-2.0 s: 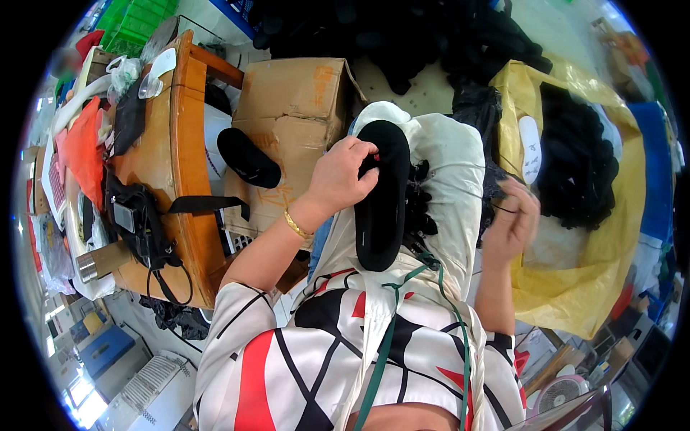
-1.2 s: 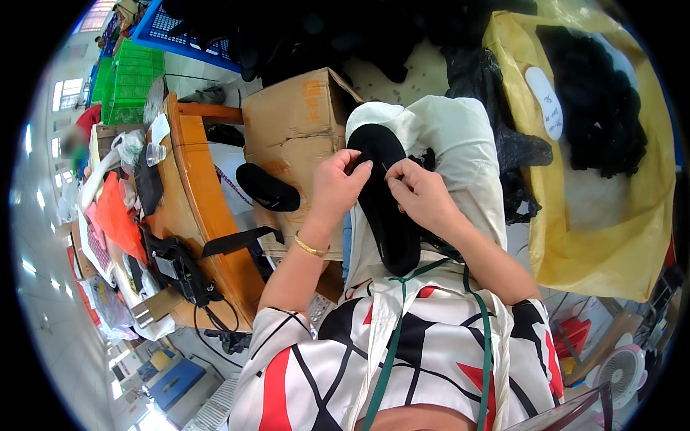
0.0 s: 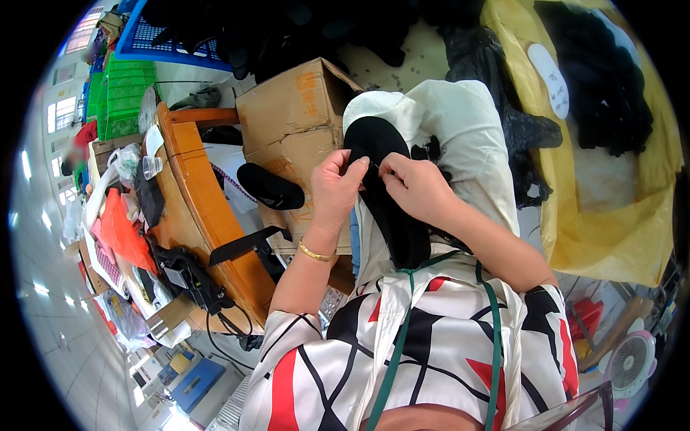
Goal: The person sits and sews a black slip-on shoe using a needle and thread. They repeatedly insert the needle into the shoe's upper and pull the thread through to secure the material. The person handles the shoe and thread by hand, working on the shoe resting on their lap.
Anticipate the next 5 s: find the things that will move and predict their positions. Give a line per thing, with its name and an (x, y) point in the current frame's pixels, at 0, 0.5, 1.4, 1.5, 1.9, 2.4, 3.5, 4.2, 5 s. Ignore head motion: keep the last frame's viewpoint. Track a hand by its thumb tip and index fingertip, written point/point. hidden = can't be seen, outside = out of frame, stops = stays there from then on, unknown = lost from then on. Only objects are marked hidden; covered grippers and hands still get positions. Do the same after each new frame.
needle with black thread: (376, 167) (375, 166) (373, 166) (373, 166) (373, 166) (376, 166) (620, 163) (416, 157) (382, 144)
left hand: (365, 157)/(365, 159) (363, 158)/(363, 162) (361, 158)/(363, 162) (362, 158)/(363, 163) (362, 158)/(363, 161) (363, 158)/(366, 161) (380, 161)/(365, 165) (362, 181)/(371, 166) (378, 172)/(370, 147)
right hand: (389, 177)/(389, 172) (387, 176)/(389, 172) (387, 175)/(388, 169) (388, 176)/(389, 171) (387, 175)/(388, 170) (382, 171)/(386, 157) (632, 150)/(631, 148) (420, 166)/(427, 161) (393, 129)/(388, 149)

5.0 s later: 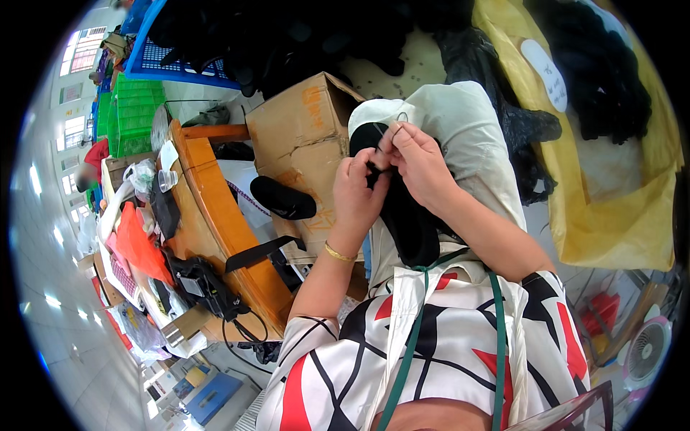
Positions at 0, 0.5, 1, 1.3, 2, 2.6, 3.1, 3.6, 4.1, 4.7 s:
black slip-on shoe: (401, 207) (409, 195) (425, 245) (429, 242) (438, 243) (426, 244) (430, 238) (433, 237) (437, 235) (440, 238)
needle with black thread: (382, 147) (403, 156) (435, 242) (499, 203) (544, 226) (442, 210) (505, 202) (591, 189) (630, 220) (491, 216)
left hand: (383, 176)/(374, 152) (399, 153)/(399, 130) (443, 206)/(448, 195) (438, 211)/(442, 184) (445, 205)/(439, 210) (435, 208)/(431, 211) (437, 210)/(431, 213) (442, 212)/(437, 206) (448, 210)/(440, 200) (449, 213)/(436, 215)
right hand: (391, 133)/(388, 151) (420, 158)/(417, 180) (449, 243)/(452, 254) (484, 215)/(486, 213) (548, 238)/(548, 227) (457, 204)/(457, 204) (526, 174)/(516, 181) (619, 194)/(615, 201) (650, 229)/(647, 234) (490, 225)/(493, 219)

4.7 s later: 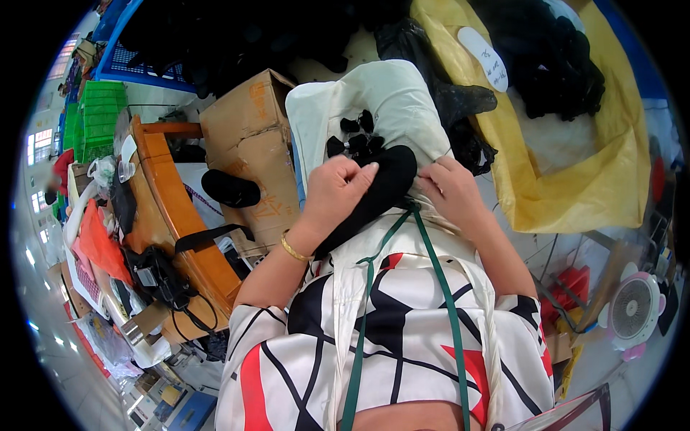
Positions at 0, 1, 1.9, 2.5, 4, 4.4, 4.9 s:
black slip-on shoe: (371, 200) (365, 213) (376, 193) (373, 197) (367, 200) stops
needle with black thread: (420, 175) (366, 175) (533, 135) (592, 156) (402, 128) stops
metal thread snips: hidden hidden hidden hidden (425, 204) (396, 172) (392, 170)
left hand: (377, 173)/(365, 179) (374, 176)/(371, 181) (375, 184)/(371, 184) (383, 175)/(377, 175) (379, 160)/(378, 162) stops
right hand: (421, 183)/(424, 178) (377, 177)/(377, 172) (566, 140)/(564, 140) (642, 154)/(635, 145) (432, 215)/(435, 204) (396, 180)/(416, 175) (394, 177)/(409, 172)

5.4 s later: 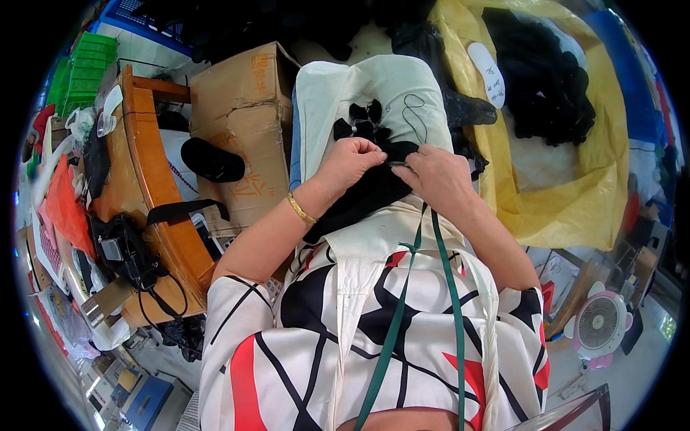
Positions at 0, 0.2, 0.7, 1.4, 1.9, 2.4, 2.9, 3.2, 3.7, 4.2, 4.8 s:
black slip-on shoe: (364, 194) (365, 194) (390, 186) (376, 169) (444, 131) hidden hidden hidden hidden hidden hidden
needle with black thread: (415, 123) (415, 123) (417, 146) hidden hidden (483, 147) (370, 107) (299, 86) (361, 110) (371, 136) (379, 152)
metal thread snips: (399, 164) (398, 163) (382, 194) stops
small black bow: hidden hidden hidden hidden hidden hidden (383, 99) (401, 83) (372, 110) (374, 136) (374, 157)
left hand: (386, 154)/(384, 157) (386, 154)/(385, 158) (385, 191)/(381, 182) (372, 200)/(373, 192) (383, 160)/(379, 151) (358, 113)/(353, 107) (365, 114)/(369, 117) (296, 86)/(298, 85) (355, 114)/(357, 110) (368, 146)/(368, 138) (358, 162)/(364, 146)
right hand: (399, 170)/(414, 168) (398, 171)/(413, 171) (418, 189)/(423, 182) (422, 178)/(429, 177) (508, 156)/(498, 151) (482, 150)/(471, 154) (384, 108)/(389, 111) (396, 89)/(408, 99) (376, 126)/(380, 116) (378, 132)/(380, 137) (401, 155)/(397, 153)

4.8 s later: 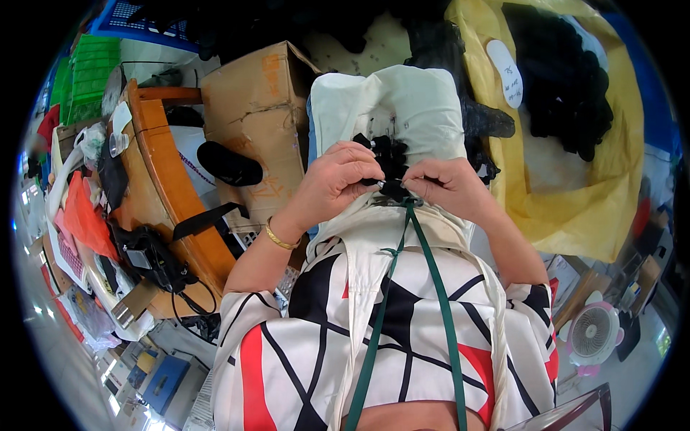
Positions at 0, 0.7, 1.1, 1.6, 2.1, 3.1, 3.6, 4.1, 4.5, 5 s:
black slip-on shoe: (230, 164) (230, 164) (230, 164) (230, 164) (230, 164) (230, 164) (249, 133) (339, 164) stops
needle with black thread: (392, 181) (388, 188) (389, 199) (391, 189) (379, 195) (401, 145) (409, 138) (382, 161) (372, 158) (361, 163)
small black bow: (388, 186) (389, 194) (389, 203) (385, 190) (372, 177) hidden hidden hidden hidden hidden
left hand: (373, 189)/(379, 176) (378, 196)/(385, 185) (384, 207)/(386, 196) (385, 201)/(385, 188) (381, 183)/(380, 174) (241, 140)/(235, 144) (253, 129)/(244, 122) (362, 192)/(352, 169) (347, 164)/(348, 163) (351, 163)/(348, 154)
right hand: (413, 185)/(410, 182) (410, 194)/(400, 188) (400, 200)/(396, 197) (393, 190)/(388, 174) (385, 194)/(382, 201) (408, 150)/(409, 145) (414, 147)/(415, 142) (381, 168)/(383, 164) (379, 169)/(378, 163) (374, 173)/(371, 169)

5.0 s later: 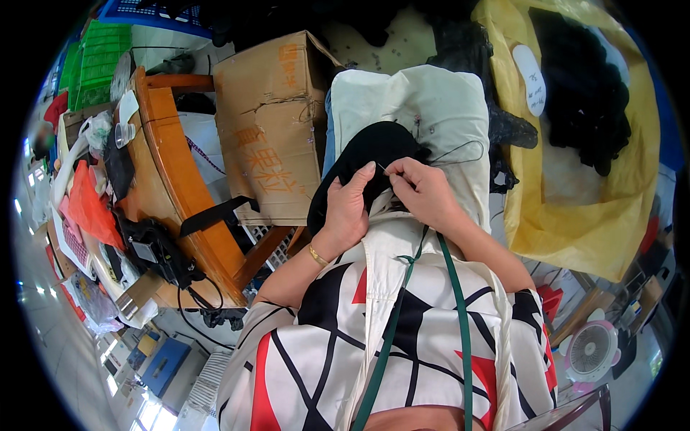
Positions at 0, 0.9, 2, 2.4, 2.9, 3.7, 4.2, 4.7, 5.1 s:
black slip-on shoe: (359, 166) (360, 168) (356, 162) (417, 148) stops
needle with black thread: (382, 167) (383, 173) (406, 154) (589, 168) (583, 193) (417, 186) (419, 187) (422, 193) (431, 195)
small black bow: hidden hidden hidden hidden hidden (405, 191) (406, 192) (416, 194) (430, 190)
left hand: (371, 167)/(368, 157) (370, 166)/(370, 162) (397, 178)/(387, 181) (414, 188)/(412, 173) (419, 189)/(408, 175) (405, 177)/(409, 171) (406, 178)/(410, 171) (413, 185)/(416, 178) (420, 195)/(422, 184)
right hand: (394, 179)/(392, 174) (393, 180)/(389, 174) (407, 139)/(407, 145) (623, 170)/(619, 170) (605, 182)/(604, 181) (431, 199)/(428, 192) (432, 200)/(430, 194) stops

